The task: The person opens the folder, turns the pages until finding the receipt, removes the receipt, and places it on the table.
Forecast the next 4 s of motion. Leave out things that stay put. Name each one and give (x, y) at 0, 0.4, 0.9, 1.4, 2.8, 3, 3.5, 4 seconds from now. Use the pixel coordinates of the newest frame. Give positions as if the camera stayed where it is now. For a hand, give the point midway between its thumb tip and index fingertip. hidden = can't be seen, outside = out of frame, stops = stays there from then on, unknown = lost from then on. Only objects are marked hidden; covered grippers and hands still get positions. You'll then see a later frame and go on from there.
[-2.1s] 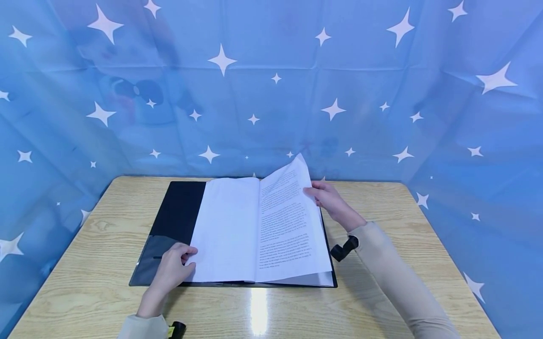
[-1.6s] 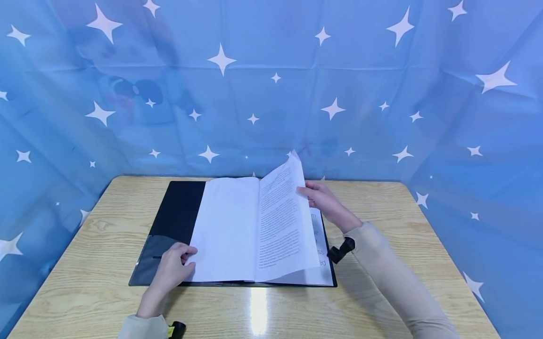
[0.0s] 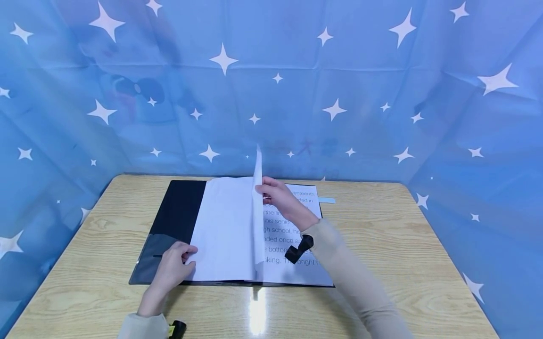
white page with small print: (258, 218) (247, 218) (236, 221) (229, 223) (227, 228) stops
right hand: (261, 187) (248, 190) (236, 196) (228, 203) (221, 210) (227, 208) (251, 202) (273, 198)

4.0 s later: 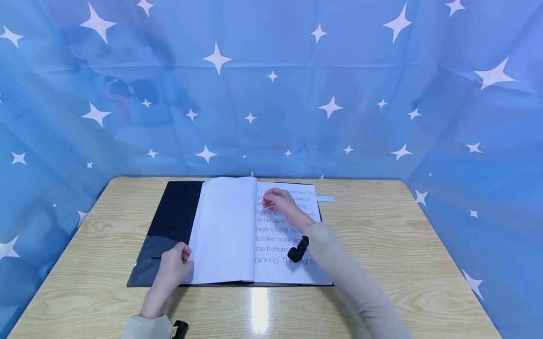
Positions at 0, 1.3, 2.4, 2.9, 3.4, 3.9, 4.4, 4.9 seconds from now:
right hand: (270, 197) (319, 182) (325, 176) (323, 178) (321, 182) (315, 187) (311, 189) (307, 191)

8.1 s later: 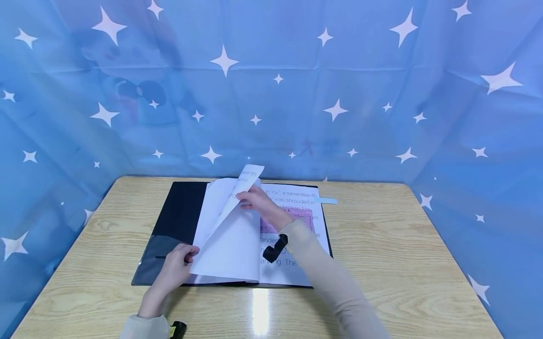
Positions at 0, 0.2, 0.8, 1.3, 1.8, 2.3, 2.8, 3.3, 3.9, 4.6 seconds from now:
right hand: (241, 193) (239, 196) (236, 201) (235, 201) (248, 199) (271, 197) (291, 199) (310, 201) (316, 210) (314, 216)

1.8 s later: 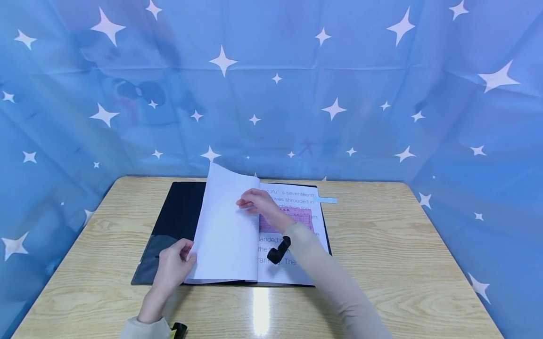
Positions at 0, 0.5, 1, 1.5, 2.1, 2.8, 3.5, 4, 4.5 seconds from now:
right hand: (247, 198) (270, 197) (290, 198) (309, 201) (315, 209) (313, 216) (314, 214) (315, 212) (317, 210)

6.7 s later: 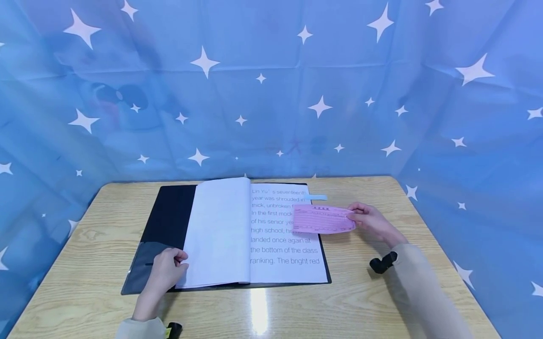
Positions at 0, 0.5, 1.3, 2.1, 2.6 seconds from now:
pink receipt: (323, 219) (340, 221) (357, 230) stops
right hand: (355, 214) (371, 217) (386, 222) stops

